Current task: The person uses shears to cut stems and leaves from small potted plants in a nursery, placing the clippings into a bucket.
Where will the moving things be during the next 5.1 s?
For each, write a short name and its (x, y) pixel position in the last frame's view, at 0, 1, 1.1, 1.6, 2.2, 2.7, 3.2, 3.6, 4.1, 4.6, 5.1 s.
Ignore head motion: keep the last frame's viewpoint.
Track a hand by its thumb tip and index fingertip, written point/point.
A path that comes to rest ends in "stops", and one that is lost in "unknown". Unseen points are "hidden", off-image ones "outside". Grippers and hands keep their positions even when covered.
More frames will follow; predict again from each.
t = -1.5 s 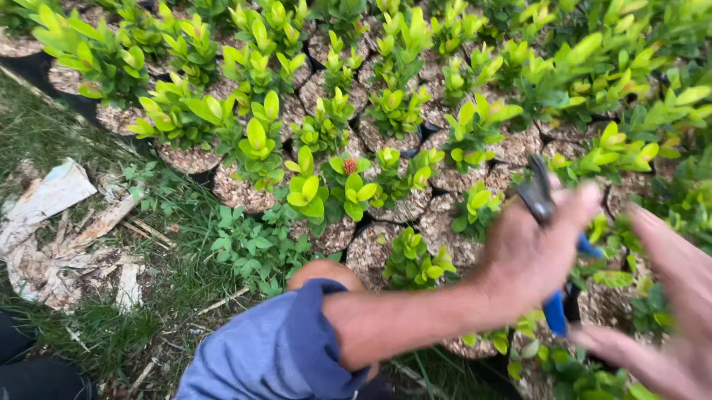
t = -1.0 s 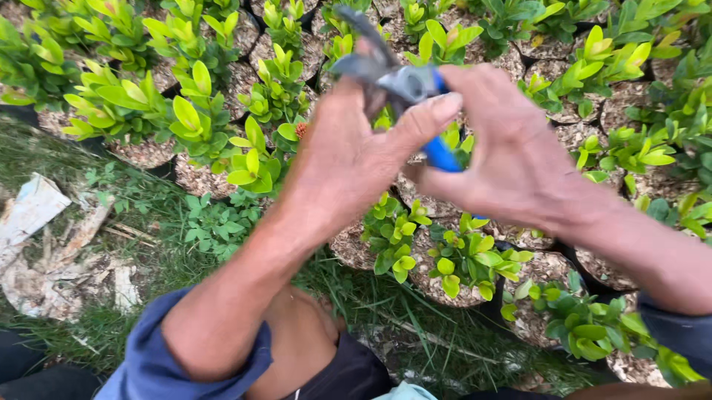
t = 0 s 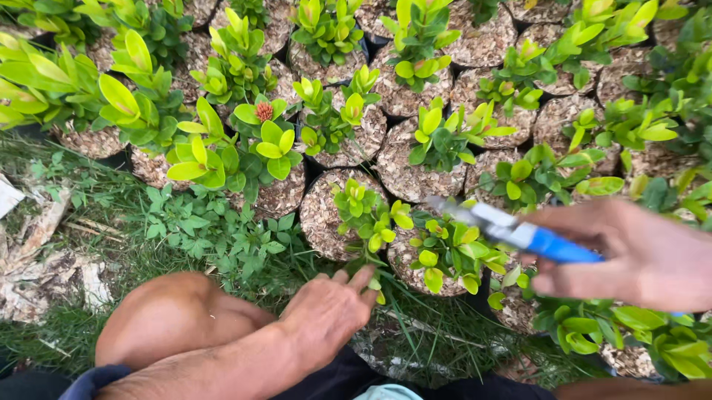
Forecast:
blue-handled pruning shears: (521, 236) (398, 248) (402, 248) (429, 252) (324, 214) (274, 187) (318, 212) (421, 200) (381, 186) (379, 193) (351, 180)
bunch of leafy green cuttings: (201, 156) (201, 156) (201, 156) (175, 160) (146, 164) (145, 200) (139, 208) (196, 201) (295, 241) (272, 217) (283, 228)
left hand: (336, 314)/(365, 299) (358, 325)/(371, 316) (357, 329)/(370, 319) (142, 197)/(166, 179) (177, 169)/(178, 172) (178, 191)/(180, 194) (168, 208)/(183, 204) (232, 187)/(215, 160) (287, 208)/(296, 198) (255, 208)/(245, 167) (280, 212)/(276, 188)
right hand: (539, 290)/(517, 273) (394, 271)/(431, 260) (400, 269)/(433, 258) (430, 298)/(430, 221) (340, 245)/(348, 195) (292, 209)/(291, 163) (334, 241)/(335, 187) (424, 240)/(444, 176) (381, 218)/(411, 208) (376, 226)/(411, 217) (354, 209)/(380, 205)

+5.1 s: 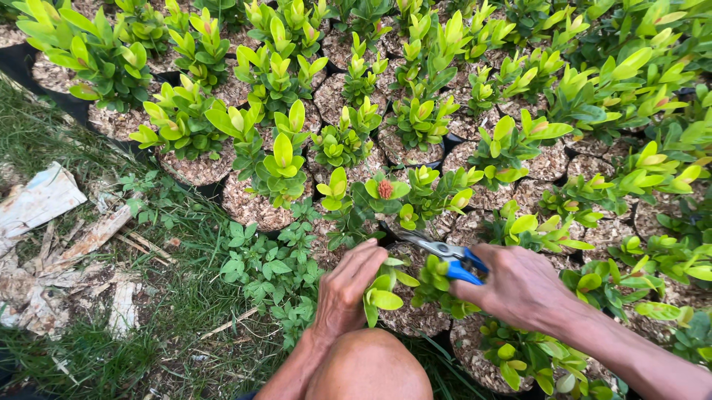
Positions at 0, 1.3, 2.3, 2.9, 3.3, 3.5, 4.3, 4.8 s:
blue-handled pruning shears: (452, 258) (408, 242) (401, 246) (649, 334) (693, 359) (693, 358) (654, 345) (633, 352)
bunch of leafy green cuttings: (383, 289) (358, 289) (357, 193) (456, 259) (530, 313) (529, 313) (459, 294) (475, 313)
left hand: (373, 271)/(383, 250) (370, 267)/(372, 248) (360, 210)/(362, 196) (473, 255)/(509, 220) (552, 314)/(648, 285) (547, 320)/(640, 295) (481, 299)/(525, 270) (503, 323)/(551, 294)
right hand: (453, 285)/(476, 287) (413, 266)/(443, 271) (403, 263)/(420, 248) (628, 384)/outside outside outside (644, 392)/outside (632, 395)/(706, 350)

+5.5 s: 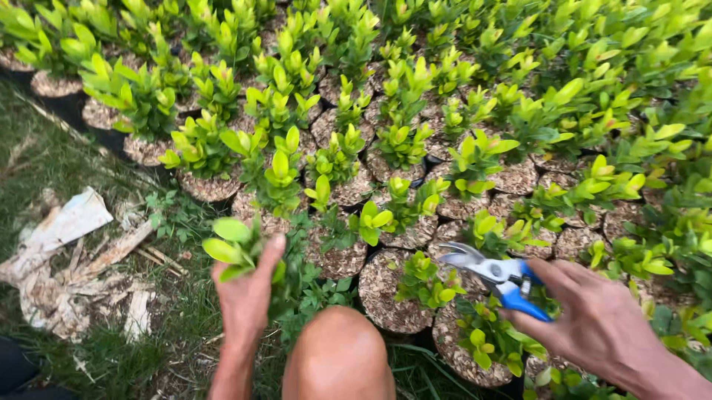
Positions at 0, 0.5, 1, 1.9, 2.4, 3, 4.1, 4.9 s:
blue-handled pruning shears: (501, 276) (403, 235) (368, 202) (356, 226) (291, 197) (285, 209) (317, 189) (286, 181)
bunch of leafy green cuttings: (245, 250) (279, 308) (272, 309) (214, 201) (199, 227) (210, 222) (293, 156) (245, 155)
left hand: (278, 242)/(271, 244) (301, 304)/(292, 303) (297, 304)/(294, 297) (239, 198)/(228, 186) (229, 221)/(217, 215) (240, 218)/(229, 207) (304, 169)/(298, 165) (268, 168)/(239, 156)
right hand: (508, 318)/(525, 252) (405, 265)/(424, 231) (371, 229)/(388, 195) (364, 251)/(385, 225) (294, 223)/(318, 189) (302, 230)/(305, 191) (312, 207)/(337, 189) (285, 206)/(315, 181)

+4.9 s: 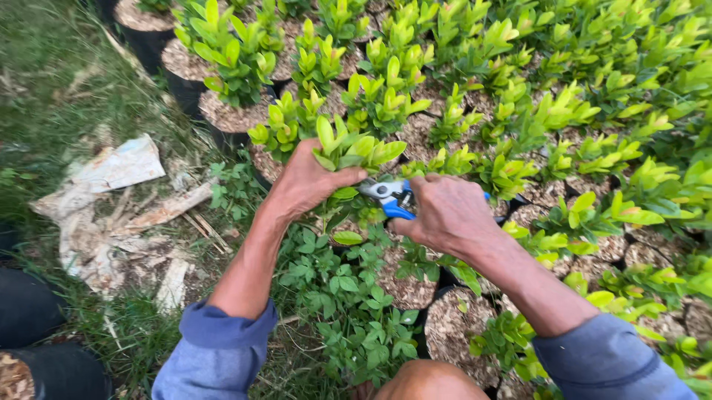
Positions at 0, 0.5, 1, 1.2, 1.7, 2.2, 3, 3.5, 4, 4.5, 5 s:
blue-handled pruning shears: (389, 194) (537, 205) outside outside (696, 334) outside (688, 312) (630, 270) (603, 266) (615, 262) (592, 264)
bunch of leafy green cuttings: (350, 153) (312, 133) (673, 189) outside (649, 232) (622, 243) (655, 257) (574, 207) (577, 206) (532, 194) (595, 224)
left hand: (379, 177)/(337, 150) (354, 141)/(325, 113) (699, 232)/(680, 218) outside (688, 258)/(640, 206) (632, 267)/(620, 250) (660, 297)/(645, 279) (584, 228)/(568, 209) (606, 232)/(568, 205) (541, 215)/(529, 200) (611, 251)/(596, 234)
right hand: (386, 224)/(420, 202) (533, 245)/(569, 212) outside outside (708, 372)/outside outside (691, 346)/outside (629, 290)/(650, 278) (619, 286)/(623, 275) (614, 283)/(634, 270) (602, 283)/(614, 269)

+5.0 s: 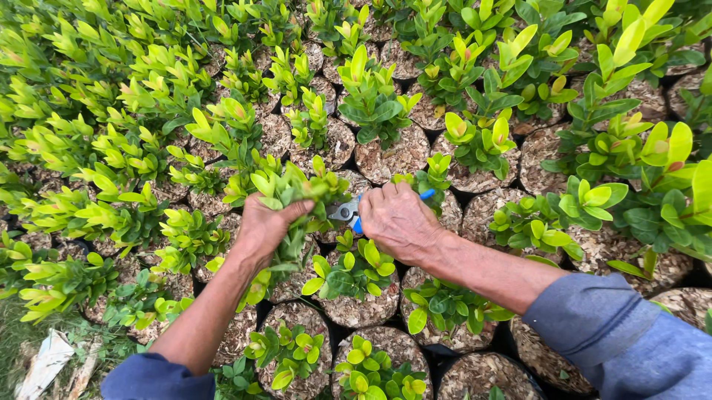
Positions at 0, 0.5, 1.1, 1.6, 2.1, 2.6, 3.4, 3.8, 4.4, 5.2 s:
blue-handled pruning shears: (352, 213) (535, 117) outside outside outside outside outside outside outside outside
bunch of leafy green cuttings: (285, 198) (229, 140) (486, 227) outside (576, 193) (579, 195) (583, 191) (680, 241) (612, 310) (611, 325)
left hand: (320, 208)/(307, 198) (260, 133)/(246, 131) (544, 258)/(531, 243) (709, 294)/(701, 243) (614, 213)/(584, 188) (611, 214)/(586, 197) (619, 224)/(565, 192) (659, 260)/outside (588, 300)/(639, 295) (596, 300)/(617, 301)
right hand: (376, 222)/(375, 202) (522, 164)/(568, 145) outside outside outside outside outside outside outside outside

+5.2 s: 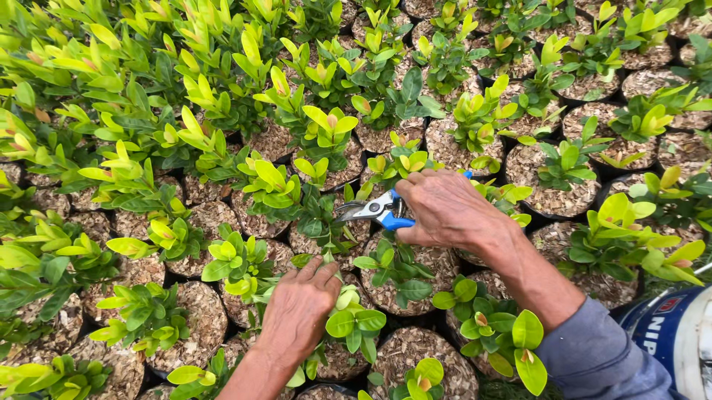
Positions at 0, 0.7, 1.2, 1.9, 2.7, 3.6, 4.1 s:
blue-handled pruning shears: (383, 209) (381, 205) (374, 209) (371, 206) (364, 213) (368, 215) (374, 164)
bunch of leafy green cuttings: (339, 302) (265, 238) (263, 224) (285, 252) (266, 233) (265, 227) (277, 172)
left hand: (319, 294)/(333, 282) (294, 240)/(273, 233) (293, 222)/(274, 221) (317, 272)/(297, 248) (298, 218)/(279, 214) (289, 206)/(271, 210) (311, 178)/(288, 164)
right hand: (402, 235)/(412, 208) (397, 226)/(401, 187) (383, 230)/(396, 200) (381, 231)/(396, 197) (377, 233)/(383, 195) (381, 235)/(394, 207) (374, 192)/(404, 167)

